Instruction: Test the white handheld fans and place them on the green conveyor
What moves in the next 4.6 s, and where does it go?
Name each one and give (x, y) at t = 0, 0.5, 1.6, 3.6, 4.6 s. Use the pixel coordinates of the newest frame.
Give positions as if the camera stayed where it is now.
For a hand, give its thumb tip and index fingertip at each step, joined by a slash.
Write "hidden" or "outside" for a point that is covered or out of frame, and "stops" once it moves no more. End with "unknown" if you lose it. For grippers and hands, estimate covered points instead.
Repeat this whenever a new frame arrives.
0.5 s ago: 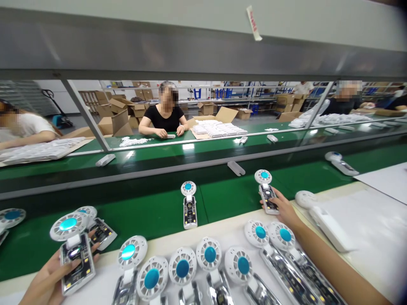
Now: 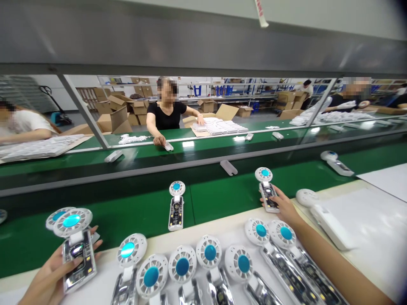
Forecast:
white handheld fan: (76, 249) (78, 249) (78, 220) outside outside
white handheld fan: (268, 191) (267, 190) (206, 185) (92, 236) (92, 236)
white handheld fan: (176, 207) (176, 207) (176, 207) (61, 229) (32, 240)
small white plastic cover: (228, 168) (228, 168) (228, 168) (170, 154) hidden
right hand: (268, 196)/(269, 184) (269, 197)/(269, 185) (225, 176)/(227, 171) (189, 157)/(196, 148) unknown

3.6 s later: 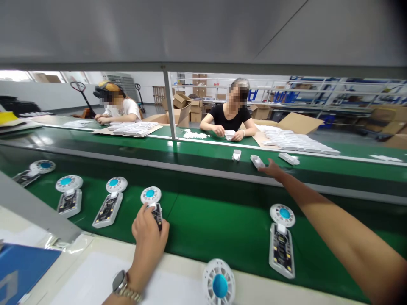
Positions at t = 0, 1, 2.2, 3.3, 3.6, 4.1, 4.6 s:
white handheld fan: (154, 210) (127, 204) (127, 204) hidden hidden hidden hidden
group of four white handheld fans: (219, 286) hidden outside hidden hidden hidden hidden
group of three white handheld fans: outside outside outside outside (391, 262) (335, 238) (335, 238)

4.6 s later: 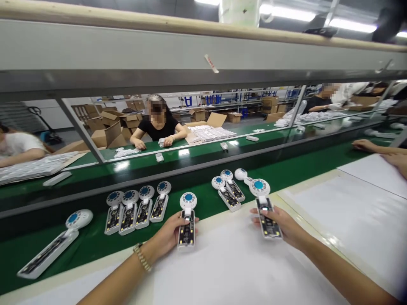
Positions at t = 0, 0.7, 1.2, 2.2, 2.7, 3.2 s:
white handheld fan: (187, 221) (133, 249) (141, 245) (139, 246) (141, 248) (140, 241)
white handheld fan: (265, 211) (228, 229) (231, 228) (227, 230) stops
left hand: (191, 220)/(191, 214) (162, 256)/(162, 242) (161, 254)/(162, 240) (163, 258)/(162, 239) (162, 263)/(164, 240) (157, 245)/(157, 233)
right hand: (261, 207)/(257, 208) (227, 231)/(221, 221) (228, 228)/(223, 220) (226, 234)/(220, 220) (227, 240)/(220, 223) (226, 234)/(219, 224)

